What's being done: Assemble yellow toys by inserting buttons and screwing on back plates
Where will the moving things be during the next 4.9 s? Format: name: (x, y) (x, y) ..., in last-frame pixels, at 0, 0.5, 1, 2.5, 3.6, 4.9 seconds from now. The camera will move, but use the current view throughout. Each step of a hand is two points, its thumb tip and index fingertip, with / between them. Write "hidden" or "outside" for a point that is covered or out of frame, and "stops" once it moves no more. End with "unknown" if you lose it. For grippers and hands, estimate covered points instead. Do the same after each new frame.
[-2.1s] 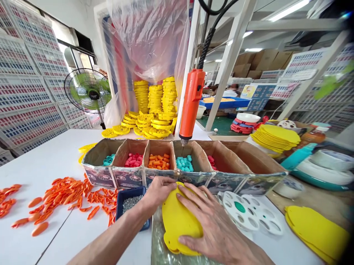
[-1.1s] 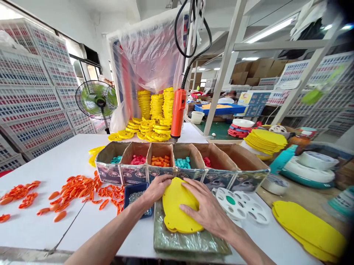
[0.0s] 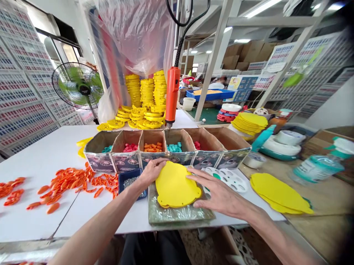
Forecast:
left hand: (166, 162)/(171, 162) (165, 162)/(170, 161) (166, 164)/(170, 162) (178, 208)/(167, 165) (168, 189)/(165, 170) (138, 181)/(138, 186)
right hand: (193, 204)/(186, 177) (199, 195)/(193, 184) (203, 194)/(197, 186) (177, 197)/(174, 173) (180, 195)/(176, 174) (191, 187)/(188, 175)

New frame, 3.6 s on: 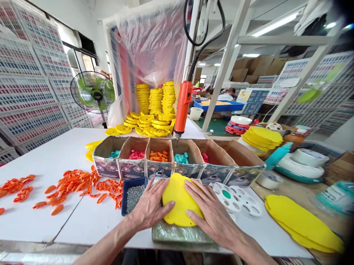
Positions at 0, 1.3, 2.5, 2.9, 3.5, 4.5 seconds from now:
orange electric screwdriver: (183, 108) (183, 108) (182, 118) (182, 129) (182, 133) hidden
handful of small screws: hidden (139, 193) (153, 189) (165, 191) (167, 192) (170, 180)
left hand: (174, 204)/(172, 182) (143, 191)/(143, 197) (157, 187)/(156, 194) (169, 191)/(168, 199) (172, 192)/(170, 198) (173, 177)/(171, 179)
right hand: (188, 212)/(183, 187) (200, 204)/(197, 190) (168, 129)/(173, 115) (166, 140)/(171, 132) (167, 145)/(173, 138) unknown

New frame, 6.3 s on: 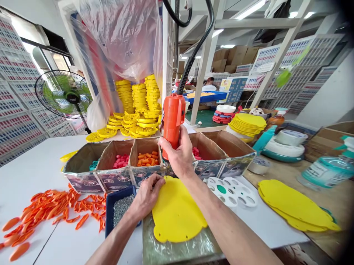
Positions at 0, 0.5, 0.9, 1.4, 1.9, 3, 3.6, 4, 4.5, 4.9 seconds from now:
orange electric screwdriver: (172, 127) (171, 131) (168, 130) (185, 118) (183, 123) (182, 128) (182, 129) (190, 124) (203, 132) (199, 138)
handful of small screws: hidden hidden hidden (160, 186) (171, 192) (171, 194) (173, 194) (172, 191) (177, 195) (177, 195)
left hand: (164, 179)/(163, 187) (164, 179)/(164, 186) (164, 178)/(164, 185) (163, 186)/(162, 188) (173, 194)/(172, 190) (176, 195)/(174, 194) (178, 196)/(175, 194) (177, 193)/(174, 190) (181, 192)/(178, 200) (180, 193)/(179, 202)
right hand: (161, 139)/(166, 127) (158, 142)/(164, 134) (157, 142)/(163, 132) (166, 135)/(174, 116) (166, 139)/(171, 119) (165, 143)/(170, 125) (167, 145)/(170, 125) (173, 141)/(179, 123) (188, 145)/(195, 129) (186, 149)/(192, 137)

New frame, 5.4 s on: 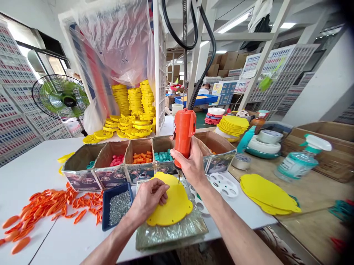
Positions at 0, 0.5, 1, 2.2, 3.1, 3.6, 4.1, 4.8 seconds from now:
orange electric screwdriver: (183, 139) (188, 129) (182, 133) (186, 137) (199, 152) (200, 156) (205, 137) (191, 123)
handful of small screws: (168, 187) (173, 191) (173, 193) hidden hidden hidden hidden (173, 187)
left hand: (169, 185)/(167, 193) (172, 191)/(170, 198) (173, 193)/(174, 198) (168, 177)/(167, 184) (194, 188)/(199, 186) (195, 186)/(197, 184) (189, 181)/(191, 185) (172, 185)/(175, 190)
right hand: (171, 150)/(176, 139) (173, 142)/(179, 125) (168, 147)/(172, 132) (173, 151)/(177, 135) (185, 166)/(189, 146) (185, 173)/(188, 154) (189, 157)/(193, 136) (174, 139)/(182, 117)

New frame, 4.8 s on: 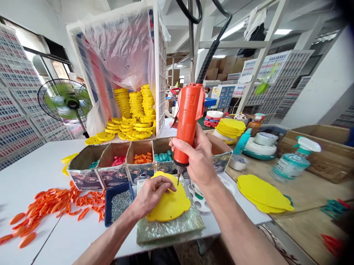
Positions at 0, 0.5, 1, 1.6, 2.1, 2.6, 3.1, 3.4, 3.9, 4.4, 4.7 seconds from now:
orange electric screwdriver: (187, 125) (180, 128) (179, 130) (179, 129) (178, 129) (176, 134) (176, 136) (177, 133) (178, 133) (175, 137) (177, 137)
left hand: (171, 182)/(174, 188) (173, 188)/(173, 189) (175, 188)/(170, 189) (172, 188)/(174, 189) (172, 191)/(173, 196) (173, 192)/(172, 196) (171, 192)/(171, 195) (173, 193)/(172, 195) (172, 192)/(172, 196) (173, 194)/(171, 200) (172, 194)/(170, 200)
right hand: (172, 139)/(179, 120) (167, 142)/(172, 126) (166, 142)/(171, 127) (166, 142)/(172, 127) (165, 143)/(170, 127) (163, 147)/(168, 133) (163, 148)/(169, 136) (164, 147)/(170, 130) (164, 148)/(170, 138) (163, 151)/(169, 137) (164, 151)/(169, 137)

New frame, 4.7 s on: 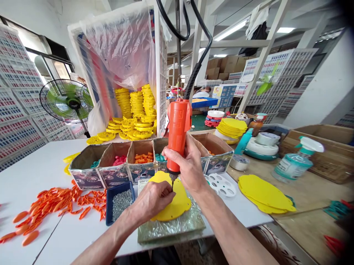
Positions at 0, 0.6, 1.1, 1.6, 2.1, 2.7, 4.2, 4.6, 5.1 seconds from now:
orange electric screwdriver: (178, 137) (177, 137) (177, 139) (180, 144) (175, 160) (175, 167) (174, 140) (171, 144) (162, 154)
handful of small screws: (173, 191) (173, 190) (173, 192) (167, 187) hidden hidden (165, 200) (165, 202) hidden
left hand: (173, 194)/(171, 199) (172, 193)/(171, 198) (173, 194)/(175, 196) (169, 187)/(166, 191) (168, 195)/(171, 197) (167, 193)/(167, 201) (166, 203)/(170, 203) (167, 205)/(167, 206) (154, 204)/(159, 191)
right hand: (165, 151)/(170, 137) (165, 151)/(169, 138) (166, 153)/(170, 139) (168, 159)/(172, 144) (163, 177)/(166, 160) (162, 187)/(164, 171) (159, 156)/(164, 140) (157, 160)/(162, 145) (148, 171)/(153, 149)

